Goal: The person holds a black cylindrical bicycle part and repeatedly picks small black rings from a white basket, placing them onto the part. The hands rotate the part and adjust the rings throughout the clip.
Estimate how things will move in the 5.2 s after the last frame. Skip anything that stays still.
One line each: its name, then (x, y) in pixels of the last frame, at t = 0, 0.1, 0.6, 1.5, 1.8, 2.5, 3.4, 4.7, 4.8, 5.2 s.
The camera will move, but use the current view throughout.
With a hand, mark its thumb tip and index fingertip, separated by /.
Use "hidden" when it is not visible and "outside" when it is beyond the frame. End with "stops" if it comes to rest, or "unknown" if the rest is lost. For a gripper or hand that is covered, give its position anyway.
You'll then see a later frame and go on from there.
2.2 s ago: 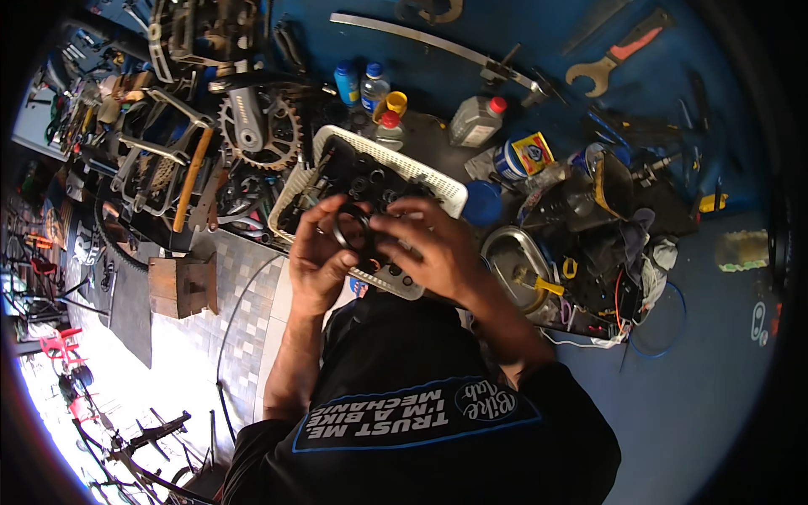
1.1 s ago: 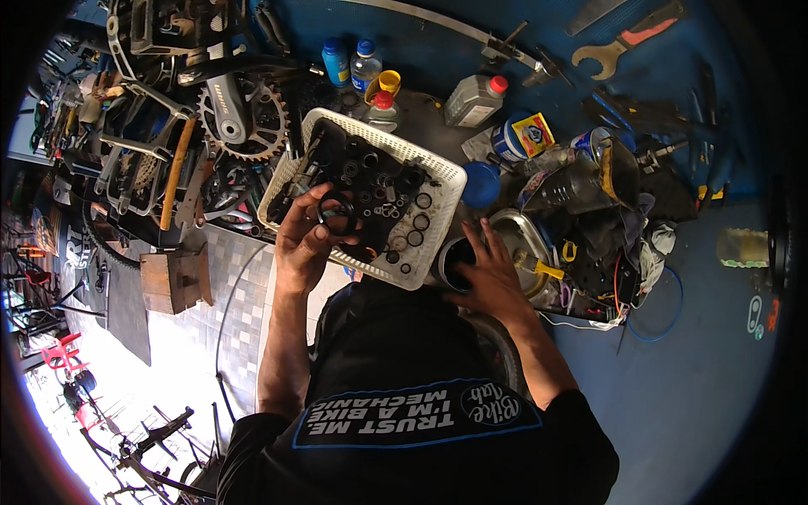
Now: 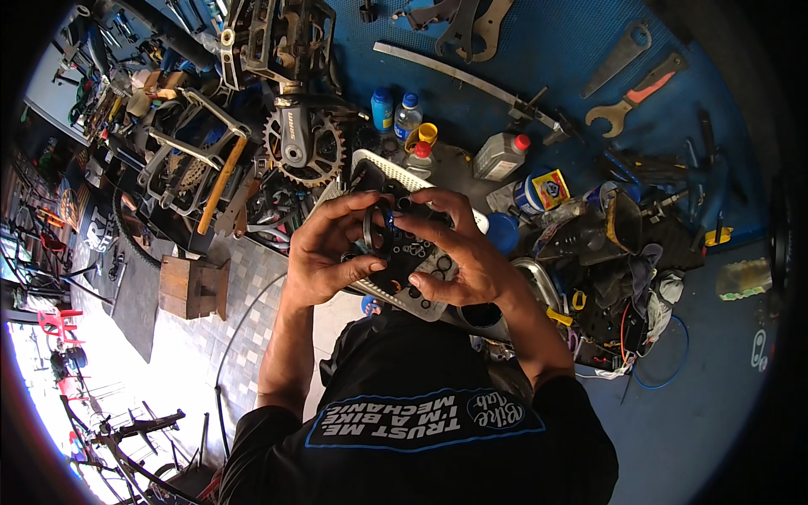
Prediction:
left hand: (380, 273)/(368, 197) (379, 273)/(368, 196) (379, 273)/(367, 200) (384, 266)/(378, 204) (386, 263)/(381, 208) (381, 252)/(379, 203) (355, 214)/(378, 197) (380, 254)/(379, 193) (382, 250)/(383, 194) (379, 255)/(375, 207)
right hand: (416, 284)/(397, 221) (417, 285)/(397, 222) (411, 283)/(393, 230) (418, 269)/(396, 230) (415, 267)/(393, 226) (481, 238)/(397, 227) (426, 239)/(394, 210) (424, 294)/(393, 242) (443, 288)/(398, 237) (488, 304)/(486, 274)

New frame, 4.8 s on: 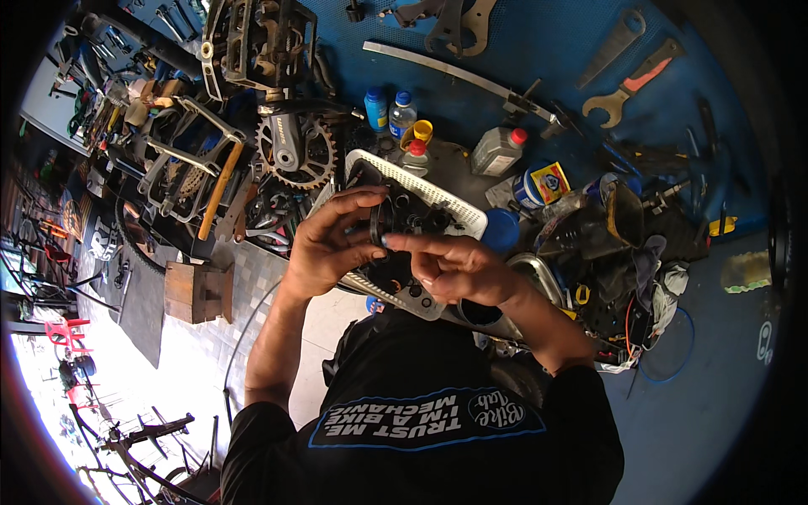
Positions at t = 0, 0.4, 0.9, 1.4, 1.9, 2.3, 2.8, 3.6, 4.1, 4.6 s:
black metal bearing ring: (380, 223) (378, 235) (391, 242) (397, 242) (399, 242) (404, 246) (394, 250) (388, 244) (392, 222) (393, 223)
left hand: (377, 251)/(375, 196) (375, 256)/(369, 207) (389, 260)/(388, 216) (394, 272)/(394, 218) (395, 272)/(395, 220) (396, 273)/(400, 223) (390, 264)/(395, 234) (361, 207)/(395, 220) (382, 248)/(387, 199) (386, 250)/(390, 199)
right hand: (438, 289)/(391, 238) (488, 302)/(485, 271) (467, 341)/(485, 298) (465, 304)/(448, 257) (442, 278)/(417, 249) (445, 263)/(412, 237) (448, 311)/(403, 257) (438, 255)/(396, 230) (433, 292)/(398, 245) (429, 277)/(398, 226)

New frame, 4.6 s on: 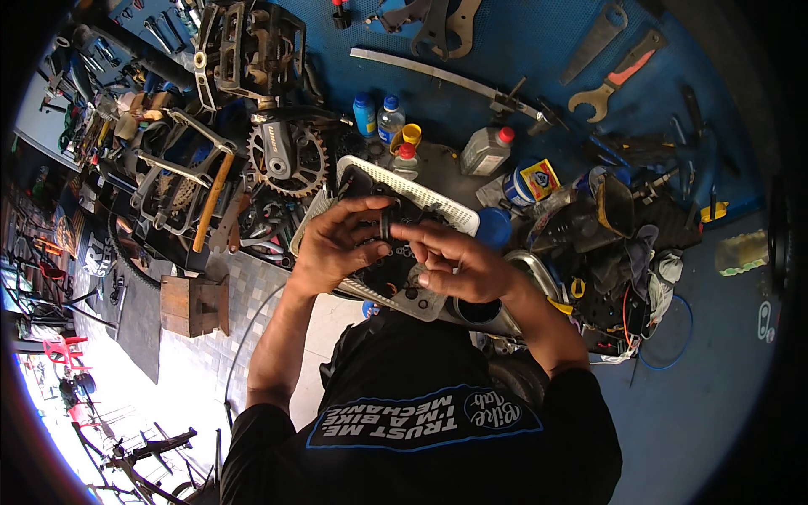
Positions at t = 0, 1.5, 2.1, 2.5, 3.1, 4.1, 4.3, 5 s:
black metal bearing ring: (388, 226) (343, 263) (353, 253) (358, 250) (374, 241) (373, 229) (377, 228) (344, 245)
left hand: (382, 253)/(383, 202) (336, 290)/(330, 241) (350, 278)/(343, 234) (354, 276)/(351, 230) (364, 271)/(368, 216) (358, 259)/(361, 196) (365, 259)/(364, 197) (334, 264)/(334, 220)
right hand: (425, 278)/(393, 229) (401, 268)/(401, 261) (402, 266)/(403, 261) (388, 259)/(388, 248) (394, 259)/(382, 251) (421, 250)/(391, 237) (418, 251)/(387, 242) (391, 268)/(396, 259)

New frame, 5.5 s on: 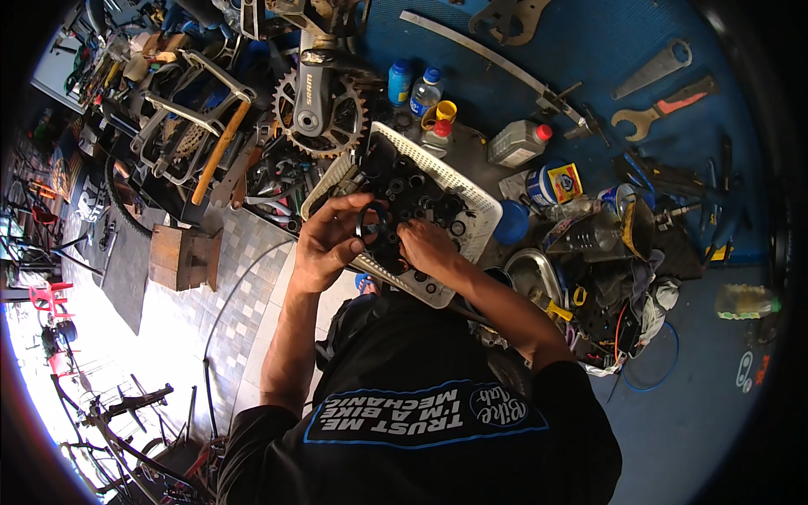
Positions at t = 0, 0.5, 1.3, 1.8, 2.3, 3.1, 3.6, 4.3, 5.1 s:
black metal bearing ring: (371, 222) (378, 225) (399, 226) (404, 222) (389, 209) (375, 226) (374, 236) (394, 249) (397, 246)
left hand: (361, 247)/(364, 197) (369, 250)/(373, 199) (383, 250)/(398, 199) (381, 243)/(399, 193) (366, 223)/(383, 177) (368, 257)/(362, 194) (368, 271)/(372, 200) (378, 284)/(395, 215) (379, 281)/(395, 209)
right hand: (404, 244)/(406, 238) (408, 242)/(410, 234) (414, 247)/(400, 235) (420, 240)/(396, 230) (426, 251)/(384, 238) (411, 244)/(414, 239) (418, 229)/(418, 222) (413, 267)/(396, 255) (426, 262)/(403, 249)

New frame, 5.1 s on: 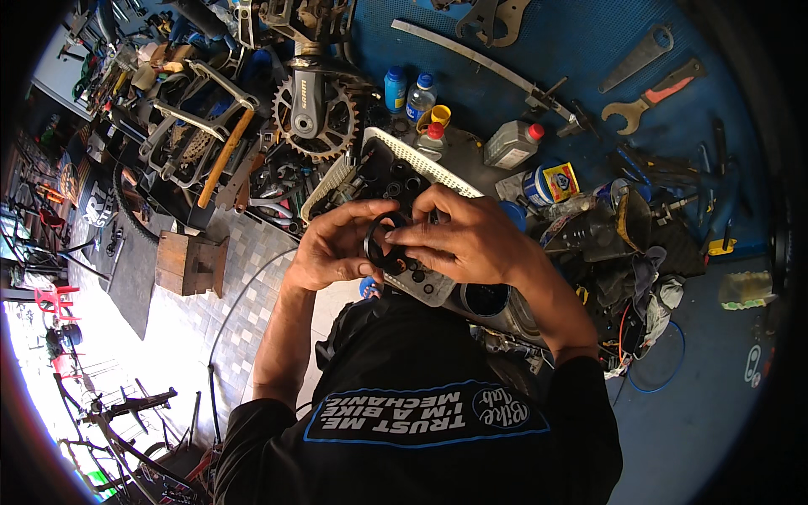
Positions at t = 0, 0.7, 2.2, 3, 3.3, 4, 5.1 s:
black metal bearing ring: (388, 240) (364, 225) (372, 236) (383, 229) stops
left hand: (370, 273)/(386, 205) (350, 254)/(367, 189) (356, 262)/(374, 202) (368, 243)/(391, 201) (370, 242)/(393, 198) stops
right hand: (417, 256)/(393, 242) (430, 224)/(421, 209) (413, 254)/(415, 247) (408, 244)/(402, 232) (406, 253)/(393, 238) (410, 250)/(398, 238) (415, 239)/(388, 214)

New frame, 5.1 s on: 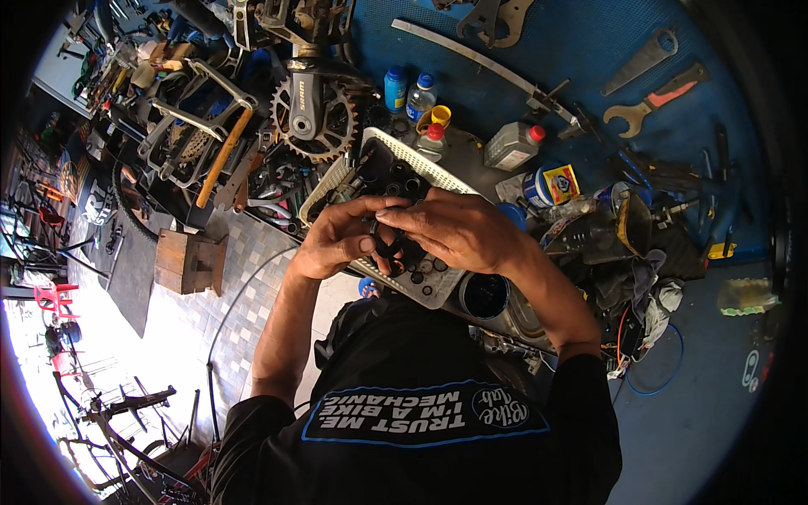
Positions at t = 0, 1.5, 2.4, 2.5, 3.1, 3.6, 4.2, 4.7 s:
black metal bearing ring: (388, 232) (390, 233) (362, 224) (359, 225) (358, 231) (365, 235) (385, 232) (387, 230)
left hand: (370, 246)/(398, 201) (370, 243)/(398, 200) (341, 228)/(364, 189) (336, 228)/(356, 191) (336, 238)/(350, 200) (352, 258)/(362, 204) (368, 254)/(382, 202) (370, 254)/(385, 203)
right hand: (414, 242)/(386, 218) (436, 244)/(407, 230) (426, 226)/(420, 217) (417, 242)/(413, 236) (411, 248)/(410, 245) (413, 237)/(415, 228) (397, 257)/(390, 241) (402, 255)/(395, 238)

